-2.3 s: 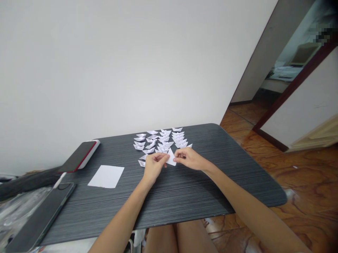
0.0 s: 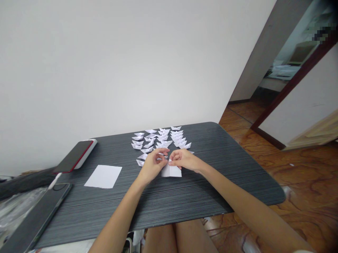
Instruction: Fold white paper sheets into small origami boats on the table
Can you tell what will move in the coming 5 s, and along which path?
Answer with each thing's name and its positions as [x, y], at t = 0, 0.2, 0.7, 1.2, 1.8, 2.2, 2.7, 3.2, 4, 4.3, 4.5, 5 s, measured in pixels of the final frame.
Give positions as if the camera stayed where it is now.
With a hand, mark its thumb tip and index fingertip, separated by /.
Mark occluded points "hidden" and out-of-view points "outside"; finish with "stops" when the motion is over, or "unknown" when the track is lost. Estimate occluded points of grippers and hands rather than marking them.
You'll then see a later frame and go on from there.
folded white origami paper: [171, 169] [173, 176] [174, 179] [172, 180] [173, 181] [170, 173] [168, 164] [169, 163] [172, 166] [173, 178] [174, 177] [175, 176]
left hand: [168, 160]/[170, 152] [168, 171]/[172, 168] [172, 187]/[175, 183] [173, 189]/[173, 185] [170, 183]/[172, 182] [167, 175]/[169, 175] [172, 166]/[166, 154] [167, 164]/[171, 164] [167, 166]/[170, 168] [169, 180]/[172, 182] [170, 178]/[171, 182] [168, 176]/[171, 177]
right hand: [168, 165]/[171, 163] [171, 171]/[172, 169] [177, 184]/[171, 179] [178, 189]/[175, 186] [177, 180]/[177, 183] [172, 173]/[175, 172] [172, 162]/[178, 161] [173, 162]/[175, 166] [175, 165]/[173, 168] [179, 178]/[174, 180] [179, 176]/[176, 179] [180, 176]/[174, 170]

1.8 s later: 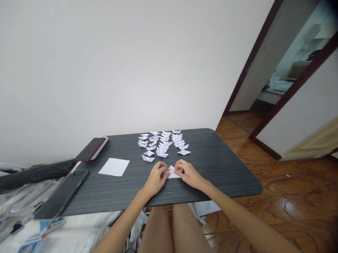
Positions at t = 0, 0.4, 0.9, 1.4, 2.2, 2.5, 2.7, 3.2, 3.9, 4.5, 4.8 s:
folded white origami paper: [172, 172] [170, 165] [169, 158] [170, 158] [173, 160] [173, 170] stops
left hand: [170, 173]/[171, 173] [168, 166]/[169, 166] [172, 159]/[168, 150] [169, 158]/[172, 159] [169, 160]/[171, 162] [169, 171]/[171, 173] [170, 169]/[171, 174] [169, 168]/[171, 170] [172, 181]/[176, 176] [168, 172]/[169, 174] [169, 170]/[170, 168]
right hand: [176, 172]/[175, 174] [172, 164]/[175, 165] [172, 156]/[177, 157] [173, 157]/[175, 160] [175, 159]/[173, 162] [177, 170]/[173, 171] [177, 169]/[175, 171] [178, 169]/[174, 165] [182, 180]/[175, 173] [181, 172]/[179, 170] [177, 169]/[176, 167]

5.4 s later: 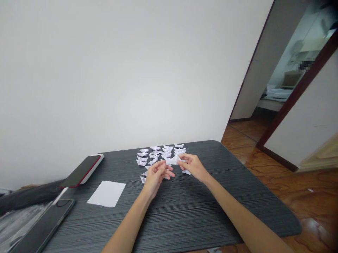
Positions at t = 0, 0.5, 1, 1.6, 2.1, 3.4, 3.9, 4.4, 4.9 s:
folded white origami paper: [172, 160] [173, 163] [173, 161] [176, 164] [177, 167] [176, 169] [176, 164] stops
left hand: [166, 163]/[168, 162] [170, 166]/[171, 164] [168, 166]/[168, 165] [170, 167]/[170, 164] [170, 168]/[170, 166] [170, 169]/[170, 167] [169, 169]/[170, 165] [169, 167]/[168, 165] [167, 167]/[166, 165]
right hand: [177, 162]/[175, 161] [179, 164]/[177, 161] [181, 161]/[177, 155] [183, 161]/[179, 155] [184, 165]/[180, 162] [182, 167]/[179, 165] [184, 164]/[181, 162] [181, 162]/[182, 162] [181, 165]/[181, 166]

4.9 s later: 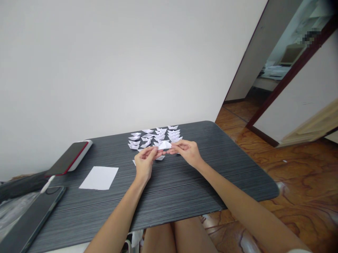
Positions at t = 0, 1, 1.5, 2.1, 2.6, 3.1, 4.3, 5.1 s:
folded white origami paper: [165, 145] [166, 151] [168, 155] [169, 158] [168, 157] [165, 154] stops
left hand: [157, 150]/[157, 148] [161, 156]/[161, 144] [165, 160]/[166, 147] [172, 164]/[173, 155] [169, 160]/[169, 152] [164, 154]/[166, 151] [166, 154]/[167, 155] [163, 152]/[164, 161]
right hand: [172, 147]/[172, 148] [172, 149]/[172, 147] [174, 153]/[172, 147] [168, 159]/[167, 150] [169, 157]/[166, 150] [171, 160]/[162, 158] [170, 151]/[170, 149] [169, 154]/[170, 156]

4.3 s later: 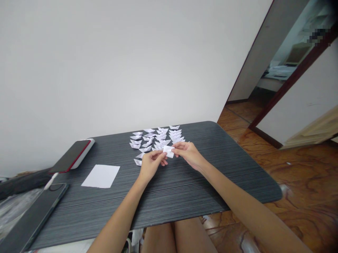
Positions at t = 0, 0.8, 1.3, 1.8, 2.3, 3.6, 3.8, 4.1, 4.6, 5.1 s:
left hand: [167, 153]/[168, 155] [165, 152]/[165, 160] [165, 152]/[167, 161] [168, 155]/[163, 144] [163, 152]/[164, 143] [164, 153]/[163, 148] [163, 153]/[163, 151] [165, 154]/[164, 151] [165, 154]/[165, 152] [165, 153]/[167, 158]
right hand: [171, 151]/[172, 148] [171, 154]/[172, 156] [168, 158]/[171, 159] [168, 159]/[172, 162] [168, 158]/[173, 161] [172, 151]/[173, 149] [172, 152]/[172, 149] [172, 151]/[175, 152] [172, 151]/[174, 148] [172, 151]/[173, 149]

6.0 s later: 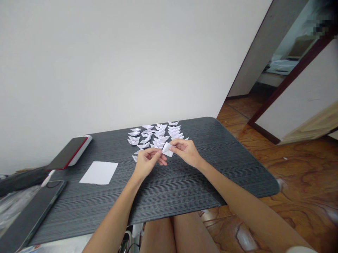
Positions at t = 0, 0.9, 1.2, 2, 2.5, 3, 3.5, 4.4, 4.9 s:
folded white origami paper: [168, 149] [169, 150] [167, 153] [163, 152] [165, 155] [168, 158] [168, 157] [169, 153] [166, 149]
left hand: [163, 151]/[165, 154] [163, 154]/[165, 159] [167, 155]/[167, 158] [164, 154]/[164, 148] [163, 154]/[165, 150] [165, 155]/[167, 158] [171, 156]/[166, 146] [166, 158]/[171, 152] [165, 152]/[166, 150]

